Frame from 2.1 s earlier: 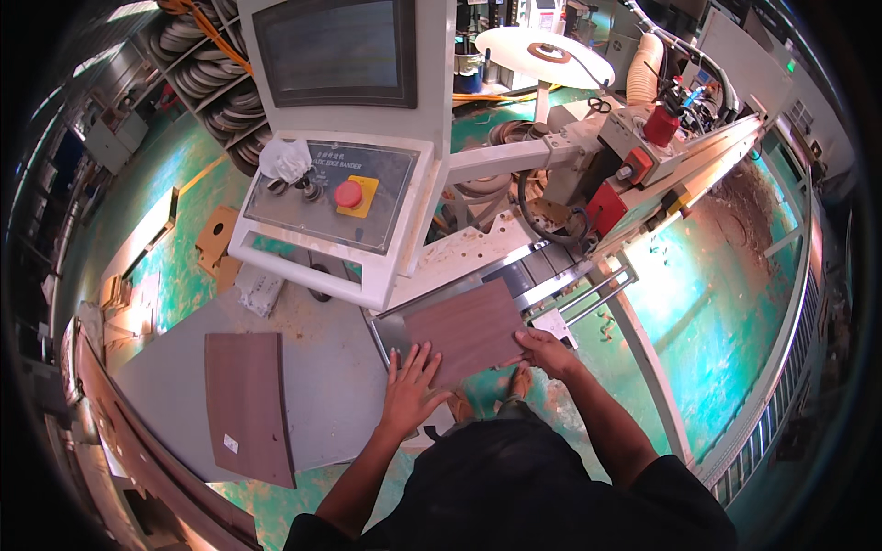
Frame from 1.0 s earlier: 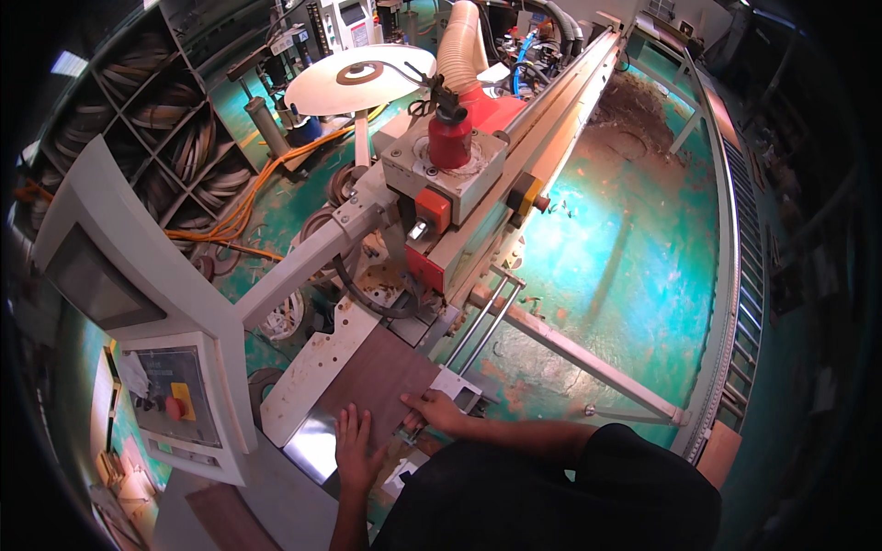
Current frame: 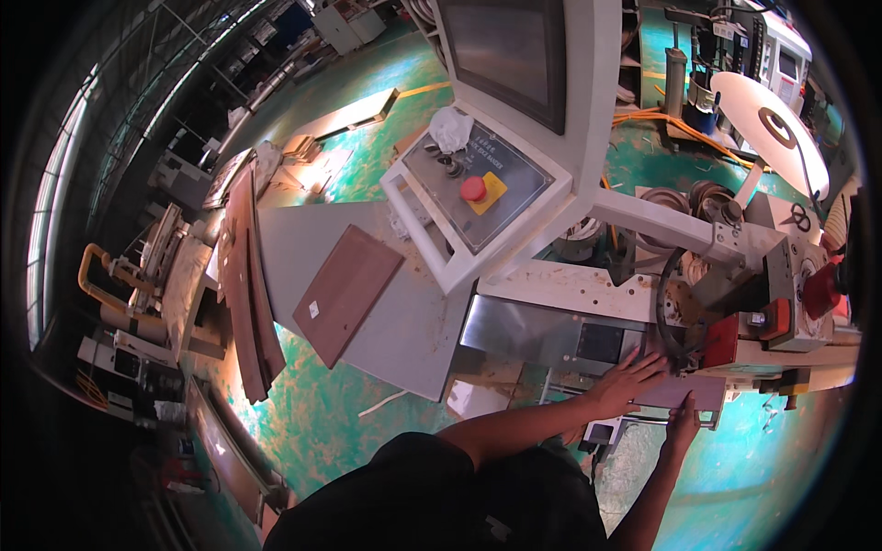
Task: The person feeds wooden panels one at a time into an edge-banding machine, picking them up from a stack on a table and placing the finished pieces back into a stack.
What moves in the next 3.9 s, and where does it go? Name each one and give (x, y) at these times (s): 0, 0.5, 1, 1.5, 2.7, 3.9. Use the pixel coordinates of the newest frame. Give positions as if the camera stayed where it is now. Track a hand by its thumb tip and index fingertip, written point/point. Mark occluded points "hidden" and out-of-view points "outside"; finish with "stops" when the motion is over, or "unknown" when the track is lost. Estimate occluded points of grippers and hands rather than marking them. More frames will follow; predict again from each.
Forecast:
small brown wooden panel: (677, 386) (733, 388) hidden hidden hidden hidden
wide brown panel with white label: (347, 293) (347, 293) (357, 323) (369, 370) (533, 367) (574, 386)
left hand: (636, 409)/(661, 373) (338, 369)/(333, 375) (347, 381)/(358, 384) (339, 438)/(353, 431) (438, 382)/(451, 399) (474, 396)/(485, 409)
right hand: (693, 394)/(687, 395) (663, 410)/(660, 408) (435, 378)/(436, 378) (412, 392)/(424, 379) (553, 416)/(556, 406) (598, 431)/(592, 423)

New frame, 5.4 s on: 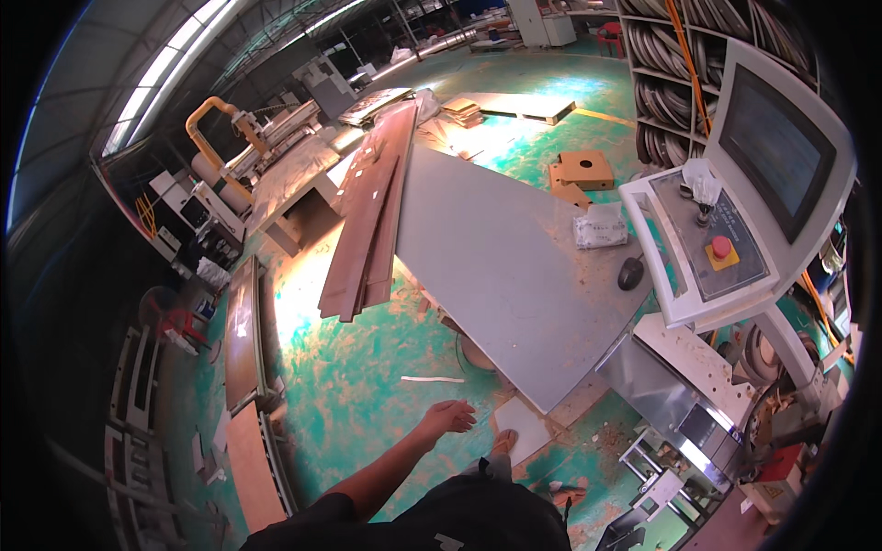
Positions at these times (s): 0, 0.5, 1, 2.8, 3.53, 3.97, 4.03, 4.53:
long narrow brown wooden strip: (369, 230) (362, 243) (347, 240) (475, 140) (511, 255) (570, 333) (578, 339) (616, 345)
left hand: (463, 400)/(472, 412) (362, 311)/(345, 313) (346, 310)/(343, 320) (469, 391)/(467, 351) (487, 259)/(496, 221) (511, 297)/(525, 278) (510, 301)/(524, 283) (534, 304)/(547, 286)
right hand: outside (697, 492)/(713, 493) (680, 460)/(698, 465) (434, 224)/(461, 220) (529, 365)/(558, 354) (584, 374)/(604, 357) (587, 370)/(604, 352) (638, 380)/(640, 388)

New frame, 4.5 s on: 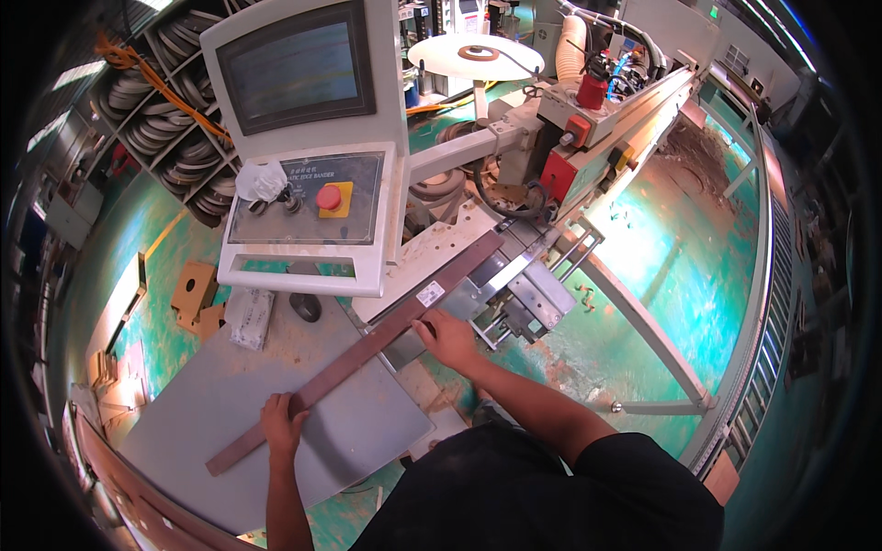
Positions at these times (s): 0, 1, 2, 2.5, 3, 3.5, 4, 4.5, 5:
long narrow brown wooden strip: (372, 342) (423, 302) (437, 288) (447, 276) (467, 263) (483, 249) hidden hidden hidden
long narrow brown wooden strip: (204, 535) (204, 535) (204, 535) (204, 535) (204, 535) (204, 535) (204, 535) (222, 545) (178, 497)
left hand: (307, 416)/(291, 397) (357, 364)/(323, 336) (405, 333)/(374, 306) (393, 338)/(371, 333) (437, 307)/(420, 310) (429, 360)/(421, 363) (301, 547)/outside outside (349, 535)/(331, 528)
right hand: (417, 328)/(426, 326) (481, 261)/(482, 280) (481, 258)/(480, 275) (486, 255)/(488, 274) (466, 264)/(465, 280) (509, 231)/(511, 246) (442, 305)/(451, 316) (370, 412)/(382, 416) (246, 498)/(242, 487)

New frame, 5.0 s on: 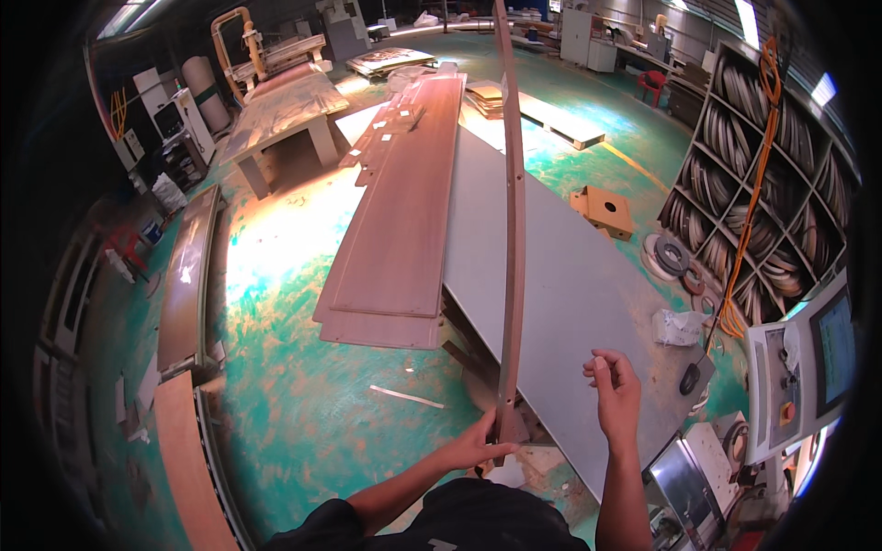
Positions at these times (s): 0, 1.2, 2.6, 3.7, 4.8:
long narrow brown wooden strip: (514, 234) (638, 461) (641, 453) (663, 481) (671, 480)
left hand: (516, 444)/(509, 418) (535, 335)/(548, 327) (542, 312)/(554, 290) (562, 339)/(574, 325) (644, 436)/(675, 399)
right hand: (603, 363)/(601, 353) (677, 502)/(671, 499) (684, 481)/(668, 485) (693, 502)/(680, 506) outside

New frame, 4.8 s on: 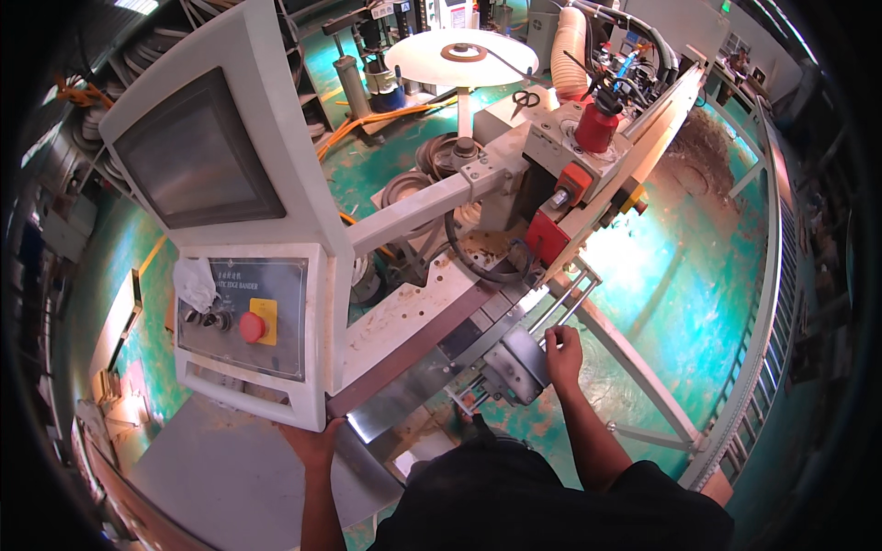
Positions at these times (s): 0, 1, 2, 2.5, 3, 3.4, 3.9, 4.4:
long narrow brown wooden strip: (420, 343) (445, 326) hidden hidden hidden hidden hidden hidden
left hand: (341, 427)/(296, 400) (418, 373)/(392, 356) outside outside outside outside outside (158, 547)/(172, 549)
right hand: (549, 331)/(551, 335) (485, 384)/(487, 366) (301, 513)/(286, 495) (301, 496)/(288, 479) (284, 483)/(285, 466) outside/(232, 541) (157, 537)/(156, 527) (147, 528)/(144, 510)

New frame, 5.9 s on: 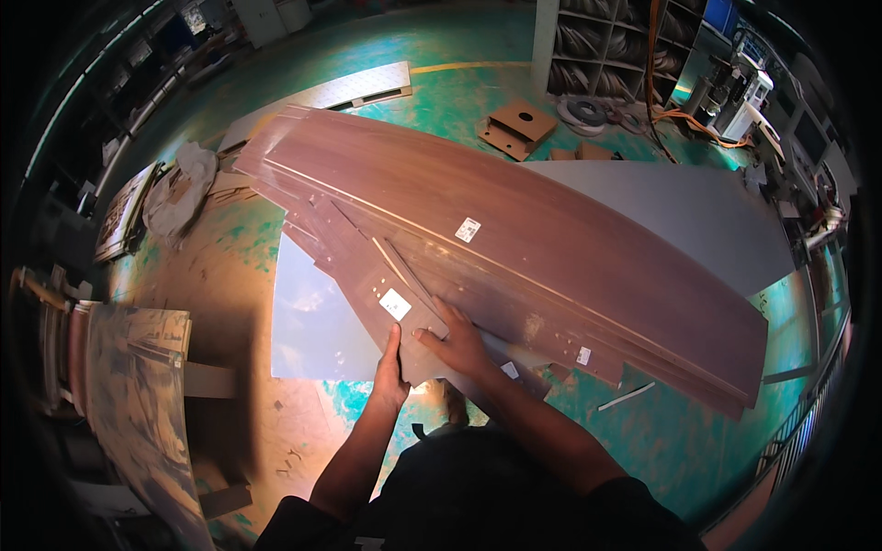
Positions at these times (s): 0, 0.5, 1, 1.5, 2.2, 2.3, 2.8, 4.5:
bundle of short brown boards and strips: (420, 310) (428, 314) (413, 332) (407, 335) (379, 340) (375, 351) (382, 380) (493, 462)
left hand: (395, 326)/(409, 327) (419, 327)/(434, 329) (408, 365)/(432, 361) (403, 370)/(422, 366) (386, 374)/(414, 368) (378, 386)/(408, 379) (361, 413)/(383, 405) (448, 483)/(472, 459)
right hand: (419, 334)/(440, 297) (447, 313)/(468, 280) (441, 337)/(462, 304) (438, 313)/(458, 298) (406, 328)/(433, 302) (408, 339)/(432, 311) (426, 372)/(439, 349) (544, 484)/(536, 453)

